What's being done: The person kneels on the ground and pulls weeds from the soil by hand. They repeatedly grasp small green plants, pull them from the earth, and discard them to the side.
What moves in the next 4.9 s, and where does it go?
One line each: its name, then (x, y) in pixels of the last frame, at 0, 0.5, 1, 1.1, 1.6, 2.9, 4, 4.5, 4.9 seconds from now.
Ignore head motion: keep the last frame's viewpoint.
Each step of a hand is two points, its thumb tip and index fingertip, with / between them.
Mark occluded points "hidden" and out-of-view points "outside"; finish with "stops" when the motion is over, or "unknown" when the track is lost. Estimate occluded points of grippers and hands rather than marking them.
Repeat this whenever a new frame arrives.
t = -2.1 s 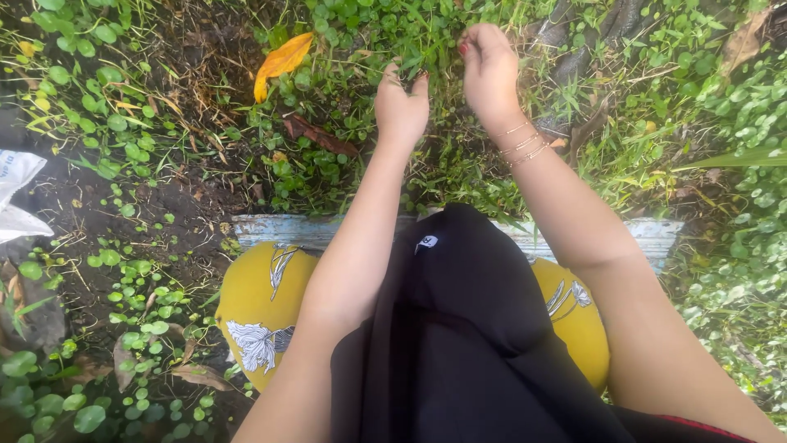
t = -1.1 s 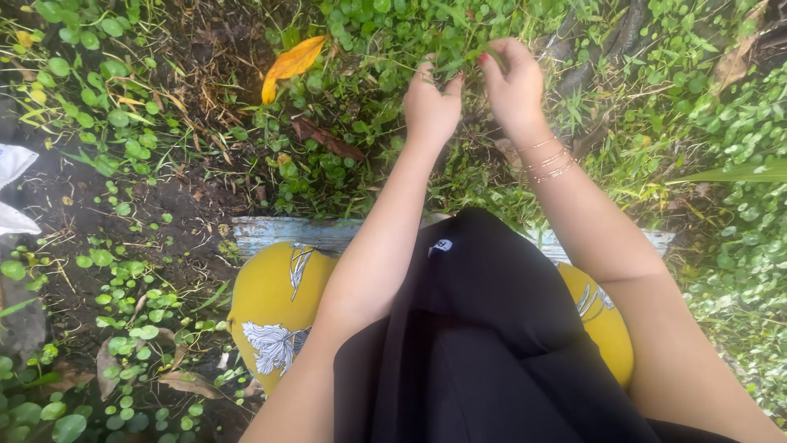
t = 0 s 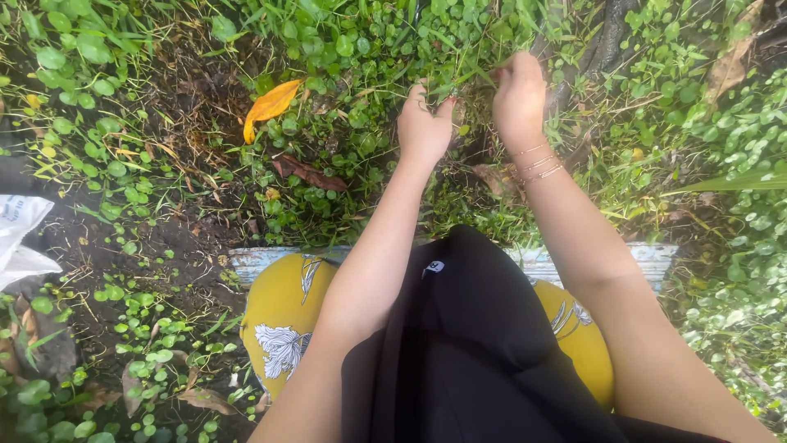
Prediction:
bunch of weeds with thin stems and roots: (451, 73) (431, 80) (406, 96) (403, 98) (385, 98) (275, 82) hidden hidden hidden
left hand: (448, 100)/(431, 82) (431, 108)/(410, 87) (406, 124)/(385, 99) (404, 127)/(383, 101) (388, 131)/(371, 101) (296, 106)/(288, 95) unknown
right hand: (510, 69)/(501, 76) (497, 93)/(493, 96) (493, 109)/(485, 111) (488, 112)/(479, 115) (461, 106)/(440, 98) (316, 139)/(296, 103) unknown

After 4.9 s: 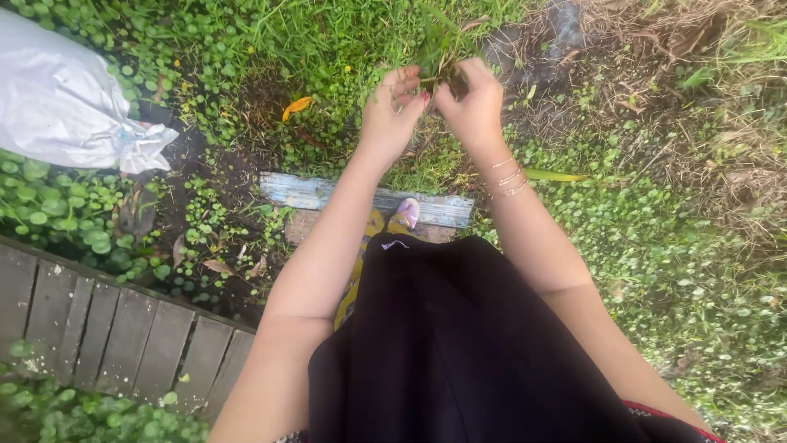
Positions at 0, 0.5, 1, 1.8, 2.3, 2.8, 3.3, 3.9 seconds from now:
bunch of weeds with thin stems and roots: (437, 57) outside outside outside outside hidden hidden hidden
left hand: (426, 97)/(420, 72) (403, 14)/outside outside outside outside outside outside outside
right hand: (447, 85)/(447, 86) (433, 7)/(433, 6) outside outside outside outside outside outside

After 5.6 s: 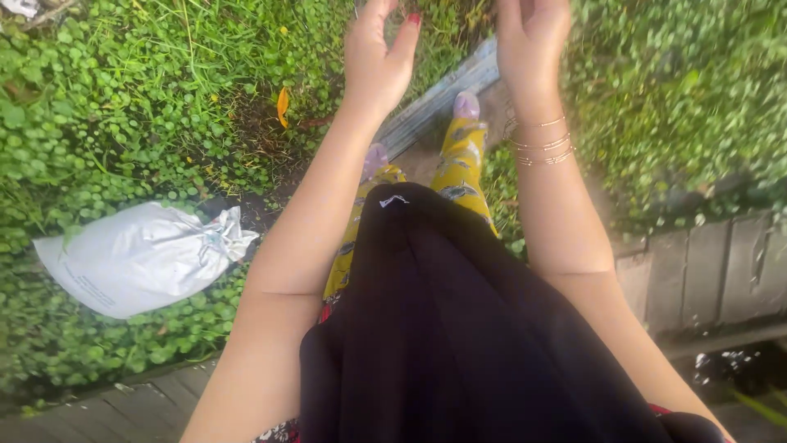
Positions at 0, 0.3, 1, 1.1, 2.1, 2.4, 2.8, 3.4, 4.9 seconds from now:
small green leaf: hidden hidden (506, 106) (486, 110) (455, 55) hidden hidden hidden hidden
left hand: (412, 18)/outside (431, 58)/(435, 33) (435, 109)/(448, 84) (431, 106)/(442, 85) (412, 60)/(414, 52) (413, 66)/(414, 59) (409, 72)/(409, 66) (410, 67)/(413, 62) (431, 71)/(431, 63)

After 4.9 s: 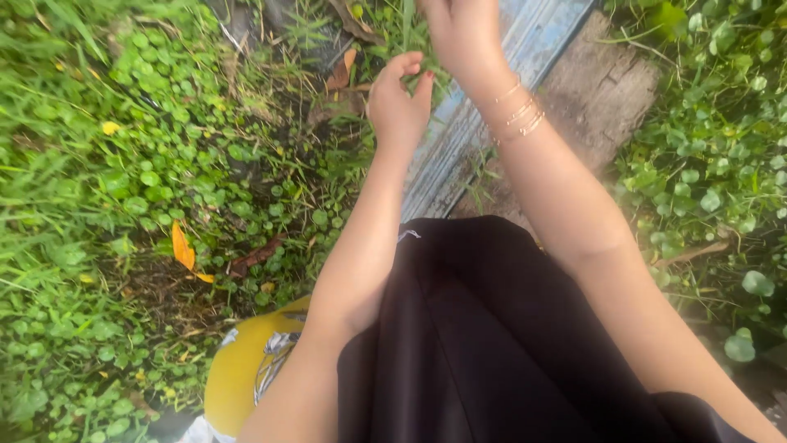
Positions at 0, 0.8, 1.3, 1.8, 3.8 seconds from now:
bunch of grassy weeds with pointed leaves: (409, 27) (388, 44) (397, 53) (405, 56) (365, 48)
left hand: (426, 74)/(420, 57) (385, 70)/(389, 63) (391, 80)/(387, 71) (406, 84)/(405, 79) (361, 62)/(370, 68)
right hand: outside/(440, 9) (453, 46)/(446, 40) (423, 84)/(438, 87) (439, 78)/(439, 85) (443, 40)/(439, 32)

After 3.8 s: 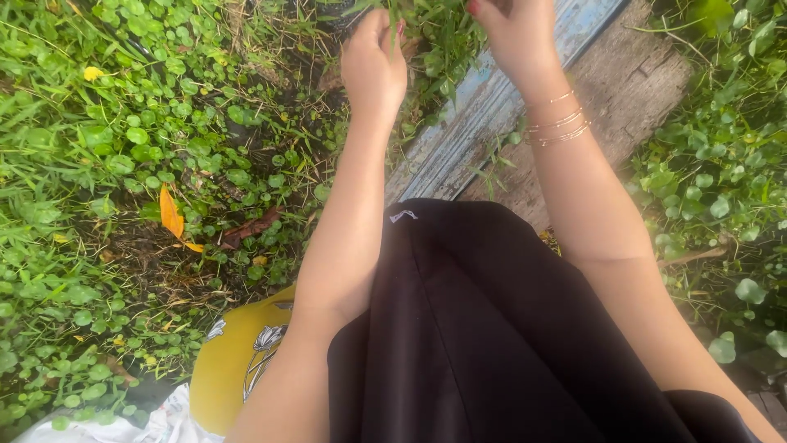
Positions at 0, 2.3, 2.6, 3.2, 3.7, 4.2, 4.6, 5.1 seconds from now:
bunch of grassy weeds with pointed leaves: (393, 12) (403, 10) (419, 18) (416, 19) (429, 21) (450, 23) outside outside
left hand: (391, 27)/(399, 36) outside (404, 34)/(409, 16) (403, 51)/(417, 50) (414, 58)/(419, 43) (440, 50)/(451, 38) (419, 5)/(427, 8) (415, 35)/(424, 28)

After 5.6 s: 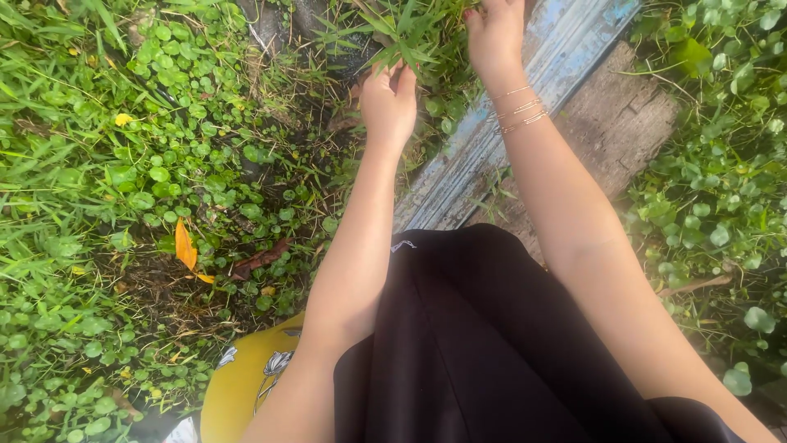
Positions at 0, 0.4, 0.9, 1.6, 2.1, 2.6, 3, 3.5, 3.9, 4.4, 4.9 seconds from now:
left hand: (408, 69)/(415, 59) (407, 64)/(409, 51) (395, 70)/(407, 61) (408, 73)/(424, 73) (406, 69)/(409, 60) (404, 75)/(407, 82) (403, 75)/(410, 84) (405, 74)/(408, 77) (405, 73)/(409, 78) (408, 72)/(409, 74) (410, 75)/(414, 79)
right hand: (472, 12)/outside (460, 22)/(450, 22) (434, 47)/(430, 59) (435, 33)/(429, 48) (471, 39)/(463, 29) (473, 58)/(470, 51) (452, 61)/(458, 33) (450, 52)/(451, 46) (449, 53)/(447, 44) (460, 53)/(461, 50) (452, 37)/(445, 37)

